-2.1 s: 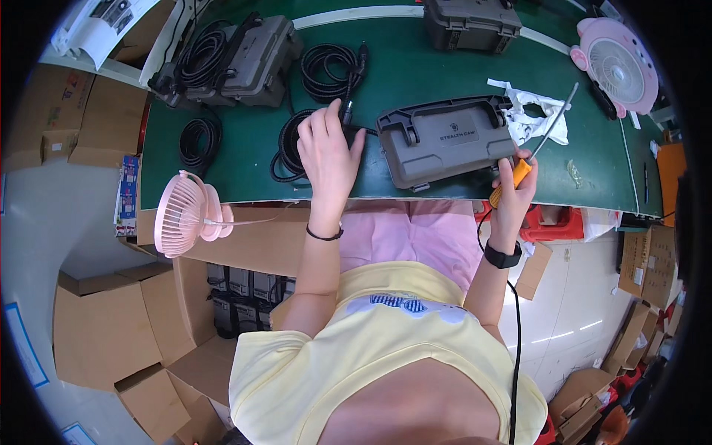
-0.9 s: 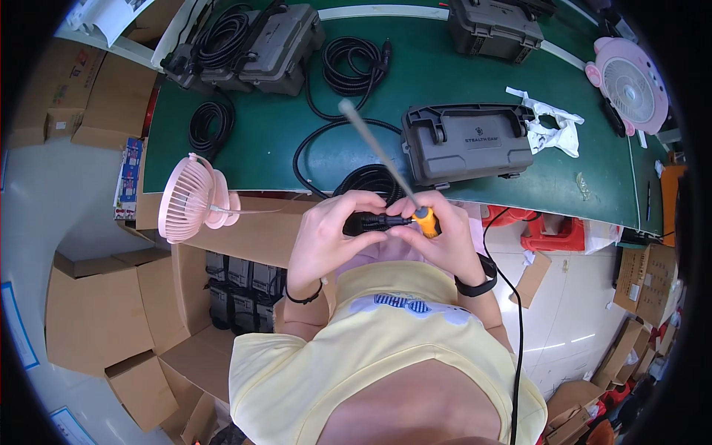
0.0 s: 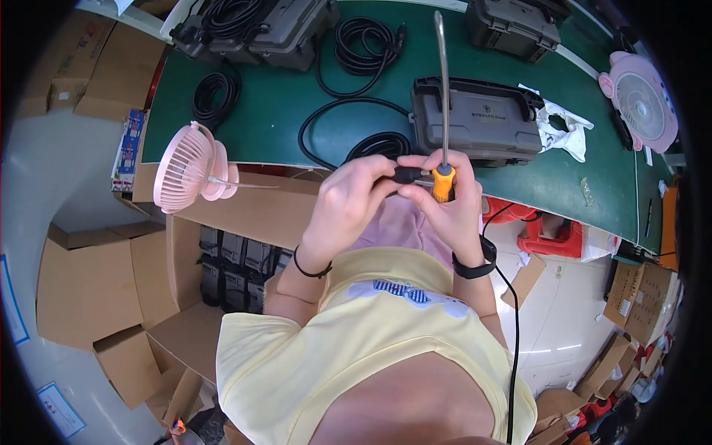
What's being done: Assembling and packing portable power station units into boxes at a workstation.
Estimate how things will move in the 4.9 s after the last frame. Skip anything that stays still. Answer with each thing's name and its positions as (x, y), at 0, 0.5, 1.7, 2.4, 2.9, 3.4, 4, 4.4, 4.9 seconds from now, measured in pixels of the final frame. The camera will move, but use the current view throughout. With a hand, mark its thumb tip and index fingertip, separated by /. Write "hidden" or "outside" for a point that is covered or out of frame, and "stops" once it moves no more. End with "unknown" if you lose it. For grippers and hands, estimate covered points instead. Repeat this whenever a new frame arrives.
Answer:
orange-handled screwdriver: (444, 161) (435, 183) (460, 126) (457, 126) (453, 130) (438, 138) (412, 157) (405, 167) (408, 191)
coiled black cable with plug: (380, 156) (376, 162) (380, 150) (378, 150) (380, 151) (373, 161) (373, 167) stops
large open cardboard box: (231, 267) (231, 267) (231, 267) (235, 289) (241, 288) (243, 287) (246, 285) (248, 282) (250, 279)
left hand: (394, 183)/(381, 165) (394, 193)/(401, 162) (258, 279)/(249, 279) (296, 287)/(292, 256) (307, 287)/(300, 258) (322, 291)/(307, 262) (336, 288)/(327, 268) (358, 281)/(346, 271) (378, 274)/(364, 266)
right hand: (401, 186)/(428, 165) (400, 197)/(418, 177) (418, 152)/(440, 143) (416, 151)/(439, 145) (413, 154)/(435, 146) (401, 163)/(419, 154) (391, 180)/(398, 160) (391, 185)/(392, 163) (402, 203)/(402, 186)

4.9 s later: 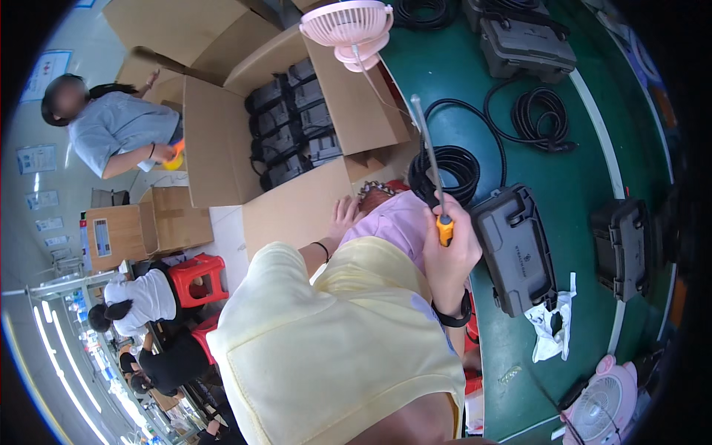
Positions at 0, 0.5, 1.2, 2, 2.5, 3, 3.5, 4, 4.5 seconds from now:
orange-handled screwdriver: (442, 211) (447, 209) (496, 190) (507, 182) (497, 186) (498, 188) (500, 185) (499, 180) (496, 179)
coiled black cable with plug: (444, 176) (442, 175) (453, 162) (456, 141) (450, 144) (447, 145) stops
black flower-print sheet: hidden hidden hidden hidden outside outside (225, 99) (214, 111) (204, 105)
left hand: (361, 226)/(361, 210) (352, 231)/(362, 207) (312, 130)/(325, 129) (270, 71)/(281, 73) (315, 70)/(317, 71) (262, 51)/(242, 56) (229, 107)/(225, 103) (190, 139)/(185, 148) (157, 122)/(150, 130)
right hand: (430, 212)/(443, 205) (429, 212)/(445, 204) (469, 184)/(482, 184) (478, 161)/(494, 169) (469, 166)/(483, 172) (466, 171)/(482, 177) (466, 167)/(481, 174) (467, 163)/(482, 169) (462, 162)/(477, 169)

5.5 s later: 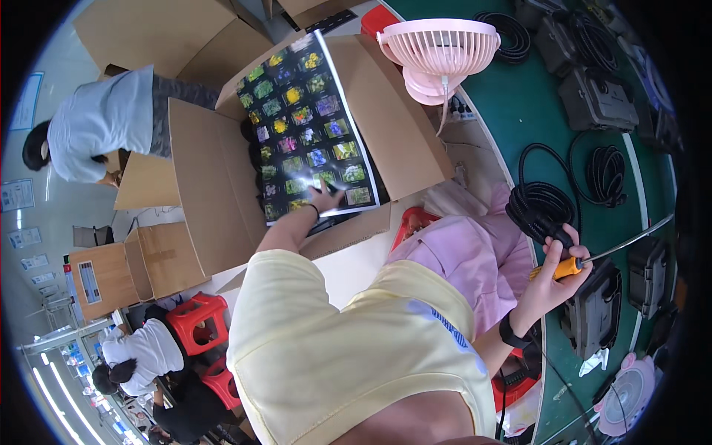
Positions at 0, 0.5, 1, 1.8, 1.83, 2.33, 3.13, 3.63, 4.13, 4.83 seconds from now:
orange-handled screwdriver: (585, 261) (583, 262) (573, 255) (569, 270) (567, 268) (538, 245) (519, 237) (541, 240) (504, 248) (554, 266)
coiled black cable with plug: (540, 210) (539, 211) (542, 210) (553, 216) (552, 216) (552, 220) (549, 212) (550, 218) (542, 220) (548, 218)
black flower-print sheet: (306, 131) (311, 148) (318, 150) stops
left hand: (345, 191)/(320, 177) (346, 219)/(352, 182) (337, 209)/(341, 201) (535, 249)/(554, 233) (533, 248)/(551, 233) (523, 241)/(541, 241) (520, 236)/(538, 234) (516, 244)/(530, 240) (515, 244)/(533, 240) (527, 251)/(545, 240)
right hand: (555, 241)/(570, 248) (554, 241)/(568, 248) (547, 237)/(560, 244) (546, 252)/(564, 259) (544, 253)/(563, 259) (534, 266)/(551, 257) (524, 265)/(537, 255) (531, 264)/(545, 261) (513, 273)/(527, 264) (538, 264)/(551, 265)

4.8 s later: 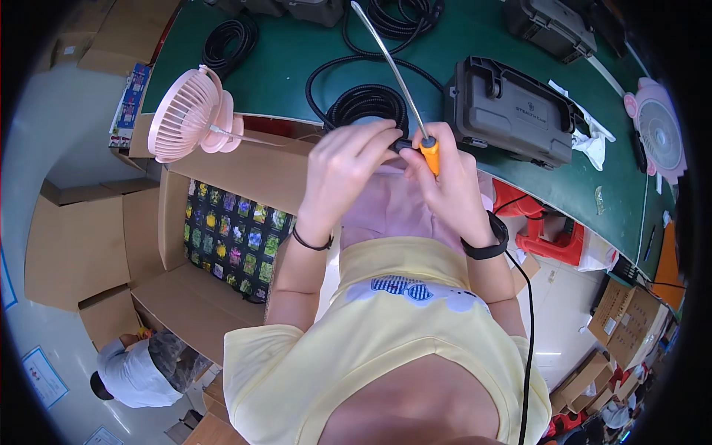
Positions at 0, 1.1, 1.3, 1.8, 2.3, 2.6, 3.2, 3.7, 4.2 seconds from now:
orange-handled screwdriver: (424, 133) (584, 136) (582, 123) (556, 78) (485, 167) (541, 120) (478, 75) (486, 79) (488, 79)
gray power station case: (512, 113) (489, 117) (485, 110) (472, 91) (381, 123) (294, 168) (254, 235) (193, 243) (233, 241)
coiled black cable with plug: (368, 112) (418, 181) (431, 174) (432, 168) (326, 142) (266, 180) (190, 237) (158, 267) hidden
left hand: (389, 153)/(388, 129) (427, 184)/(422, 161) (449, 184)/(442, 145) (437, 172)/(442, 133) (341, 144)/(375, 126) (250, 216)/(270, 180) (206, 297)/(205, 263) (193, 258)/(170, 251) (215, 255)/(226, 245)
right hand: (407, 151)/(419, 137) (538, 128)/(569, 127) (536, 118)/(567, 115) (524, 76)/(535, 73) (433, 206)/(481, 171) (505, 109)/(511, 111) (451, 81)/(461, 78) (460, 84)/(469, 81) (466, 84)/(472, 82)

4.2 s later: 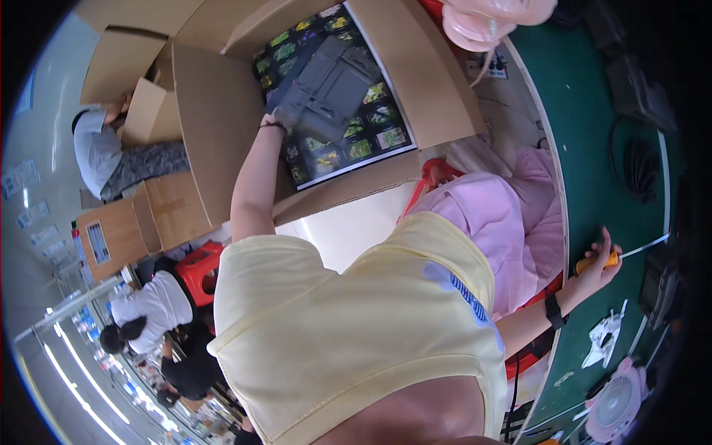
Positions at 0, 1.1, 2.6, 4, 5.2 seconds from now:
orange-handled screwdriver: (617, 257) (620, 261) (618, 258) (617, 256) (601, 260)
gray power station case: (325, 89) (367, 113) (381, 130) (374, 131) (374, 131)
coiled black cable with plug: hidden hidden (365, 115) (336, 150) hidden
left hand: (297, 83)/(313, 85) (346, 78)/(353, 88) (377, 155)/(372, 122) (332, 136)/(326, 144) unknown
right hand: (609, 239)/(610, 243) (610, 242)/(612, 248) (609, 242)/(610, 246) (607, 243)/(608, 245) (592, 256)/(595, 256)

